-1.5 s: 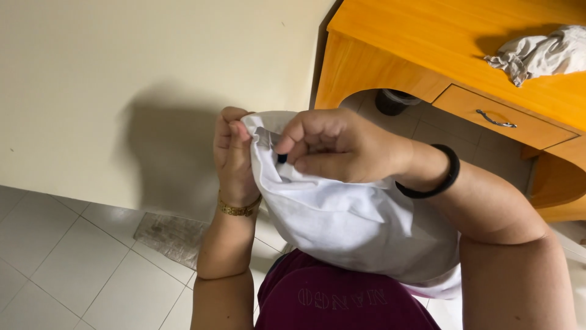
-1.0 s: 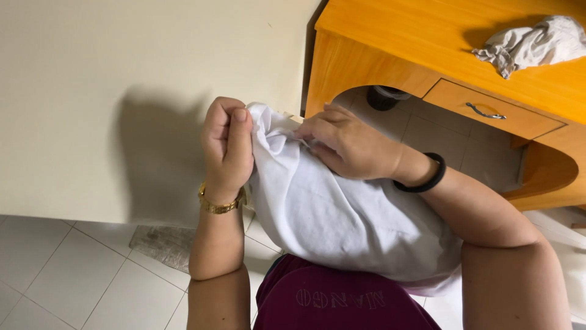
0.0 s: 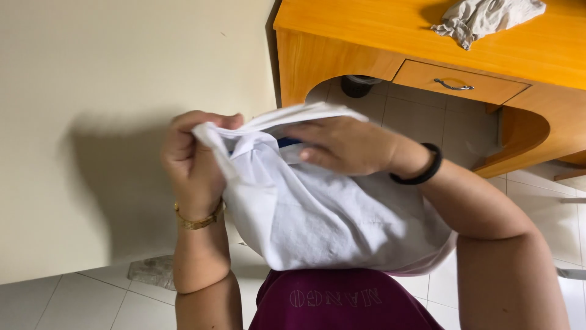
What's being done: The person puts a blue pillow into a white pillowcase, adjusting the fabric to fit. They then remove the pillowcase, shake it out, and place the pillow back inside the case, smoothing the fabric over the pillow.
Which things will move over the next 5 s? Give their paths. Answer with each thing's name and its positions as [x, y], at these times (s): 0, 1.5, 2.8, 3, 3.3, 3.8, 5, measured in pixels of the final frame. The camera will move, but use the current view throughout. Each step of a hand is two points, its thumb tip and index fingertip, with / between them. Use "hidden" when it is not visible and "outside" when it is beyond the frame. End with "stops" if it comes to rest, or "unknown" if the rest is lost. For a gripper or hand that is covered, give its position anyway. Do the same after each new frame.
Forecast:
pillow in white pillowcase: [331, 200] [323, 182] [328, 205] [326, 204] [294, 170] [288, 150] [287, 137]
left hand: [214, 124]/[218, 121] [349, 212]/[337, 147] [207, 200]/[187, 162] [233, 187]/[228, 160] [211, 193]/[204, 174] [205, 247]/[209, 238] [220, 178]/[221, 194]
right hand: [302, 164]/[285, 138] [434, 164]/[424, 159] [451, 168]/[429, 163] [405, 167]/[393, 157] [358, 159]/[355, 146] [338, 186]/[339, 176] [307, 223]/[310, 216]

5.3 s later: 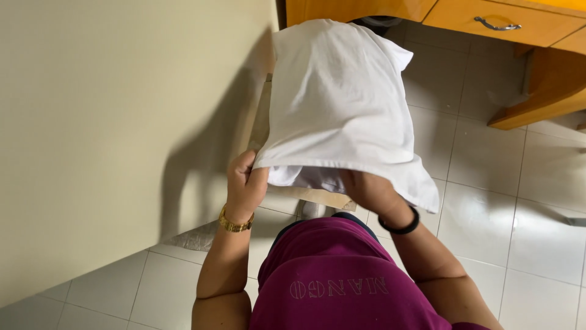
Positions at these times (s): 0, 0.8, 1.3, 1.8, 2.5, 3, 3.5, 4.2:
pillow in white pillowcase: [337, 108] [336, 109] [338, 120] [337, 122] [507, 315] outside outside outside
left hand: [267, 156]/[263, 173] [248, 175]/[255, 180] [268, 201]/[259, 180] [269, 136]/[268, 141] [439, 228]/[421, 241] [468, 323]/[466, 309] outside outside
right hand: [343, 166]/[343, 151] [339, 199]/[332, 188] [400, 154]/[402, 159] [380, 213]/[378, 203] outside outside outside outside

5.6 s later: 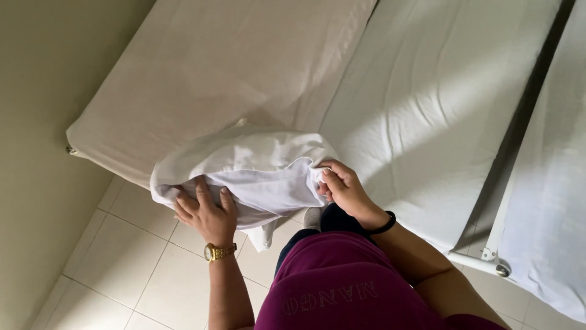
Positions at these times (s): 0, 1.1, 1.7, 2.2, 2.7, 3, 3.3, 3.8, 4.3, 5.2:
pillow in white pillowcase: [247, 176] [237, 185] [240, 186] [242, 184] [246, 197] [250, 178] [269, 166] [295, 201] [359, 218] [447, 275]
left hand: [219, 190]/[191, 180] [196, 199]/[184, 188] [200, 200]/[187, 189] [196, 193]/[187, 180] [199, 198]/[190, 202] [257, 191]/[241, 171] [314, 195]/[299, 161] [265, 184]/[251, 164] [274, 154]/[275, 143] [385, 218]/[387, 221]
right hand: [324, 172]/[314, 169] [306, 194]/[297, 192] [304, 189]/[296, 187] [301, 189]/[292, 186] [307, 195]/[299, 190] [325, 193]/[317, 184] [333, 221]/[329, 209] [371, 246]/[362, 242] outside outside

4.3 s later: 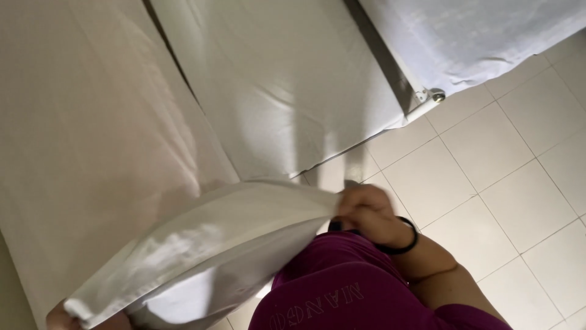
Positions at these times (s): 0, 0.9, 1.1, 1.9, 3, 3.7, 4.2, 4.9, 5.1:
pillow in white pillowcase: [215, 252] [315, 189] [324, 181] [332, 155] [285, 182] [297, 237] [302, 238] [285, 283] [284, 314]
left hand: [114, 302]/[106, 294] [246, 213]/[249, 213] [257, 191]/[260, 195] [277, 181]/[281, 185] [274, 243]/[280, 240] [285, 304]/[287, 292] [284, 298]/[288, 290] outside outside
right hand: [351, 208]/[346, 214] [390, 204]/[379, 208] [405, 195]/[395, 197] [419, 151]/[407, 150] [350, 123]/[340, 132] [327, 157]/[322, 165] [332, 147]/[327, 153] [291, 163]/[287, 166] [278, 195]/[276, 197]

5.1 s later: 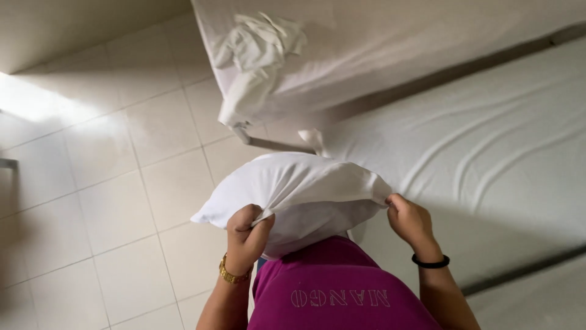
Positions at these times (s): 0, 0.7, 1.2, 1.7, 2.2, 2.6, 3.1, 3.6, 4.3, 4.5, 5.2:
pillow in white pillowcase: [298, 197] [262, 211] [271, 207] [284, 224] [289, 224] [282, 228] [263, 244] [384, 190] [378, 199] [373, 199] [363, 166]
left hand: [267, 217]/[258, 230] [213, 228]/[193, 249] [122, 202]/[117, 225] [140, 227]/[141, 223] [151, 224]/[151, 221] [140, 232]/[148, 233] [48, 220]/[55, 205] [246, 190]/[245, 189] [264, 191]/[265, 192] [266, 191]/[263, 188] [291, 177]/[270, 161]
right hand: [392, 206]/[388, 203] [364, 170]/[358, 157] [438, 164]/[425, 154] [444, 213]/[434, 201] [424, 219]/[423, 205] [425, 217]/[416, 203] [475, 194]/[469, 183] [523, 257]/[525, 249] [487, 244]/[482, 236] [496, 245]/[492, 235] [461, 189]/[455, 182]

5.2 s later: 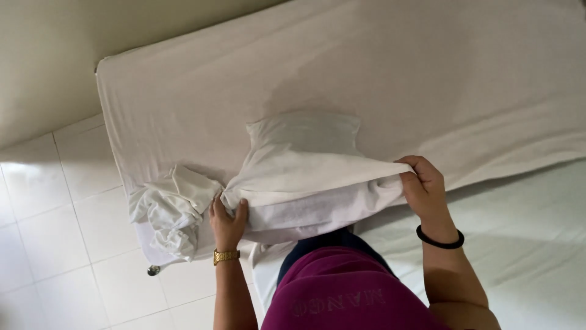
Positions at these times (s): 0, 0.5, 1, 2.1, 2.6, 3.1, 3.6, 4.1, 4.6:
pillow in white pillowcase: [307, 174] [296, 173] [328, 215] outside outside [475, 163] stops
left hand: [243, 205]/[218, 194] [219, 192]/[221, 194] [166, 294]/[188, 285] [287, 308]/[282, 291] outside/[380, 300] [378, 302]/[379, 287] [362, 266]/[353, 258] [351, 266]/[341, 262] [330, 266]/[321, 266]
right hand: [403, 171]/[396, 166] [399, 155]/[394, 149] [559, 263]/[547, 256] outside outside outside/[430, 316] [384, 249]/[382, 240] [364, 252]/[355, 245] [357, 243]/[348, 236]

